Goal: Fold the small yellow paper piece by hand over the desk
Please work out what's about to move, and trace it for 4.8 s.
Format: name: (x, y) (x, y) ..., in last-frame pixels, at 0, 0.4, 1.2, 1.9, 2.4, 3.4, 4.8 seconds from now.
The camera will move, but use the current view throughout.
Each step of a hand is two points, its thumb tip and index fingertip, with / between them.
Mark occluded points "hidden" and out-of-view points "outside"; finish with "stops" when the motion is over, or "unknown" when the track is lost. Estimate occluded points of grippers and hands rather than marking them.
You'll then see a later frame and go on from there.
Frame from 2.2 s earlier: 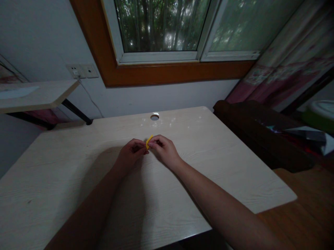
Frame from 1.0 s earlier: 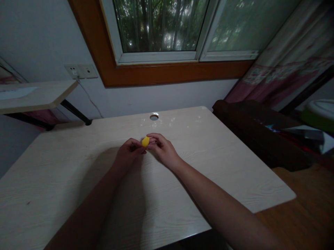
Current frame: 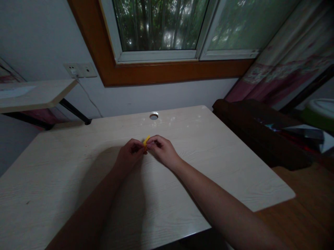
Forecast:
left hand: (146, 149)/(142, 147) (146, 150)/(144, 148) (147, 149)/(143, 148) (147, 149)/(143, 146) (148, 150)/(143, 147) (147, 150)/(143, 145) (147, 149)/(143, 139)

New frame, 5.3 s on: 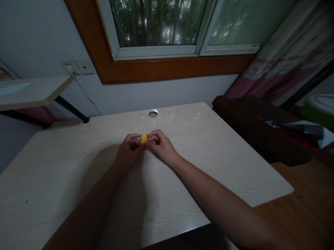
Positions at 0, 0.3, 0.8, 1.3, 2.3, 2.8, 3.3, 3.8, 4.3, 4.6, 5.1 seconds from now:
left hand: (146, 146)/(141, 136) (147, 147)/(142, 137) (146, 147)/(142, 137) (146, 146)/(142, 139) (140, 140)/(139, 140) (139, 141)/(139, 141) (141, 143)/(140, 142) (141, 142)/(140, 141) (144, 144)/(141, 144) stops
right hand: (146, 144)/(149, 138) (147, 142)/(151, 138) (148, 141)/(152, 137) (149, 139)/(153, 127) (145, 144)/(144, 139) stops

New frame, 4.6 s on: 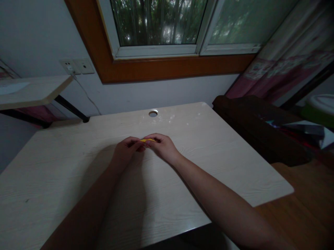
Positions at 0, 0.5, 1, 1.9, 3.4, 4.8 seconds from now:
left hand: (142, 141)/(142, 142) (144, 142)/(143, 143) (142, 141)/(142, 144) (142, 141)/(141, 145) (145, 143)/(143, 146) (145, 144)/(143, 149)
right hand: (146, 142)/(144, 139) (146, 143)/(144, 140) (146, 142)/(146, 132) (148, 141)/(149, 131) (151, 138)/(155, 128) (147, 141)/(148, 131)

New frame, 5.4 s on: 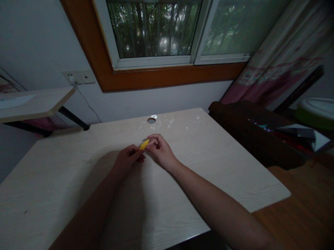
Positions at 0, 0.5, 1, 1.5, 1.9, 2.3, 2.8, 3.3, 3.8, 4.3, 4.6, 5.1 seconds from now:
left hand: (143, 150)/(142, 155) (142, 150)/(142, 155) (144, 151)/(142, 156) (143, 150)/(142, 153) (140, 149)/(141, 150) (138, 147)/(139, 149) (139, 147)/(140, 148) (139, 147)/(140, 148) (140, 148)/(140, 149) stops
right hand: (147, 147)/(148, 138) (145, 148)/(147, 136) (144, 151)/(146, 138) (146, 148)/(147, 138) (145, 148)/(145, 143) (143, 150)/(141, 149) (144, 148)/(142, 150) stops

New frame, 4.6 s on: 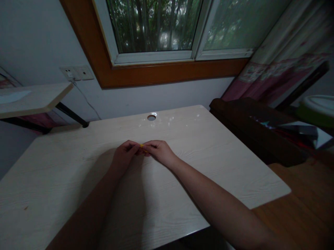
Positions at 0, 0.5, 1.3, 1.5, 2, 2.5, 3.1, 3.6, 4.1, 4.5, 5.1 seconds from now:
small yellow folded paper: (142, 146) (142, 146) (144, 145) (144, 145) (144, 143) (145, 144) (142, 141) (147, 140) (141, 142) (143, 148) (141, 147)
left hand: (140, 145)/(140, 147) (138, 145)/(139, 148) (139, 145)/(139, 148) (139, 145)/(139, 148) (137, 145)/(138, 147) (141, 147)/(141, 149) (143, 148)/(143, 152) (141, 147)/(144, 150) (138, 144)/(137, 139) (141, 147)/(140, 146) (140, 146)/(139, 146)
right hand: (143, 147)/(140, 148) (142, 148)/(142, 150) (144, 147)/(143, 148) (144, 147)/(143, 149) (145, 145)/(145, 146) (145, 147)/(145, 148) (146, 143)/(144, 146) (147, 142)/(147, 145) (146, 143)/(144, 143) (145, 146)/(144, 146) (144, 149)/(142, 147)

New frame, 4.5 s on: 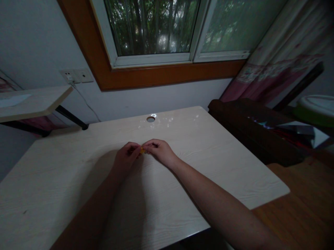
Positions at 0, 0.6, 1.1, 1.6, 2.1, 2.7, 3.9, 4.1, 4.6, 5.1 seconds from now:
right hand: (144, 148)/(143, 148) (144, 150)/(142, 149) (143, 150)/(141, 149) (144, 149)/(145, 146) (144, 148)/(144, 146) (144, 149)/(144, 147) (145, 149)/(144, 147) (145, 149)/(144, 143) (145, 148)/(145, 141) (146, 145)/(146, 140)

